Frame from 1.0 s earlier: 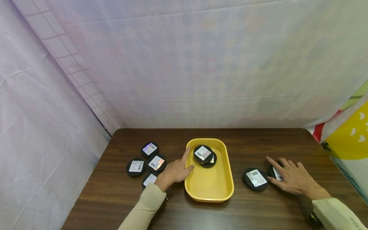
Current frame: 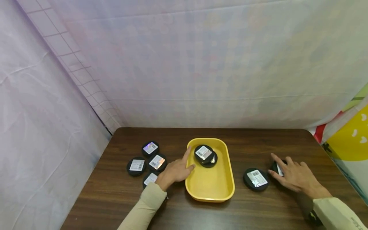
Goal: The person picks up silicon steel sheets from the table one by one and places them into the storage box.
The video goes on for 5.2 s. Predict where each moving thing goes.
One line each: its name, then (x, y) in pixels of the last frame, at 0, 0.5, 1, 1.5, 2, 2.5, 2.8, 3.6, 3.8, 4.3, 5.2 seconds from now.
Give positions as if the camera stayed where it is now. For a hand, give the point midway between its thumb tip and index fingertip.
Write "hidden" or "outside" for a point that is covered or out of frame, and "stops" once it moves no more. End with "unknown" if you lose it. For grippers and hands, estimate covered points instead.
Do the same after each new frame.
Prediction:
black round disc with white label: (281, 169) (280, 163) (278, 159) (276, 158) (274, 157) (272, 156) (268, 154) (250, 148) (247, 148) (238, 148) (222, 149)
right hand: (273, 161) (272, 155) (270, 152) (268, 151) (266, 150) (264, 149) (261, 147) (243, 142) (240, 141) (232, 142) (216, 144)

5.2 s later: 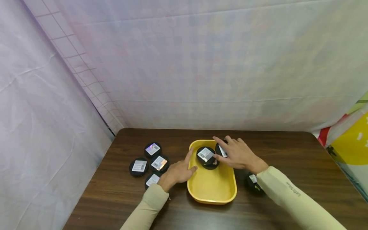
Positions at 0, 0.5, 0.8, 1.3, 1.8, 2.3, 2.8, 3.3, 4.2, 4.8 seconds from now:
black round disc with white label: (224, 150) (219, 151) stops
right hand: (218, 146) (214, 147) (213, 148) (212, 148) (211, 150) (211, 151) (212, 151) (214, 150) (223, 148) (238, 147)

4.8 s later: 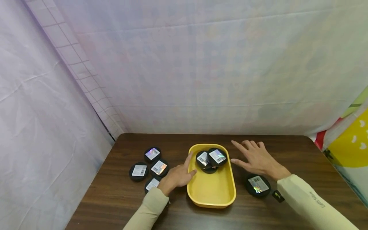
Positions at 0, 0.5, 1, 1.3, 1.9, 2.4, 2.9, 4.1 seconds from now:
black round disc with white label: (258, 185) (258, 185) (258, 185) (258, 185) (258, 185) (258, 185) (255, 182) (253, 178)
right hand: (236, 150) (244, 151) (249, 154) (250, 159) (249, 169) (248, 177) stops

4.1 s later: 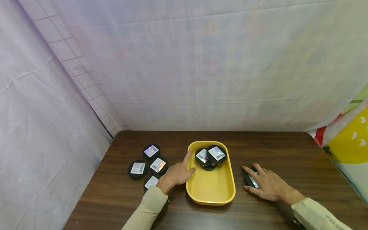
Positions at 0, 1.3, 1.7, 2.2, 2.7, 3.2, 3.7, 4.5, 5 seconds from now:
black round disc with white label: (255, 180) (254, 179) (253, 173) (251, 168) (248, 163) (243, 160) (234, 158) (225, 157) (222, 156)
right hand: (247, 175) (247, 172) (246, 166) (244, 162) (240, 157) (235, 153) (227, 150) (219, 149) (216, 149)

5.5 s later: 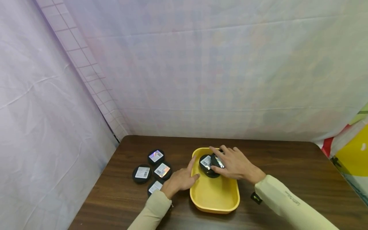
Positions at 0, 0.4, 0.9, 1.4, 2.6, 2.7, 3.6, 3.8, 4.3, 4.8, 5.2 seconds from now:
black round disc with white label: (220, 162) (214, 164) (210, 161) (209, 159) (205, 159) (205, 159) (204, 169) stops
right hand: (215, 156) (209, 159) (205, 156) (204, 155) (205, 155) (205, 155) (222, 152) (225, 154) (229, 159) (227, 161) (226, 162)

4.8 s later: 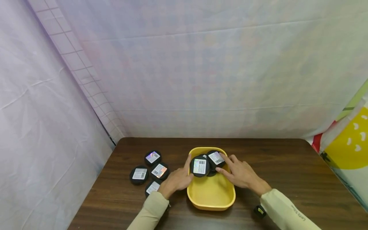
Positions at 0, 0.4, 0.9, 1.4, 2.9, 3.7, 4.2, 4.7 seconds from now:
left hand: (196, 162) (197, 162) (197, 162) (197, 162) (198, 162) (186, 158) (172, 158) (173, 163)

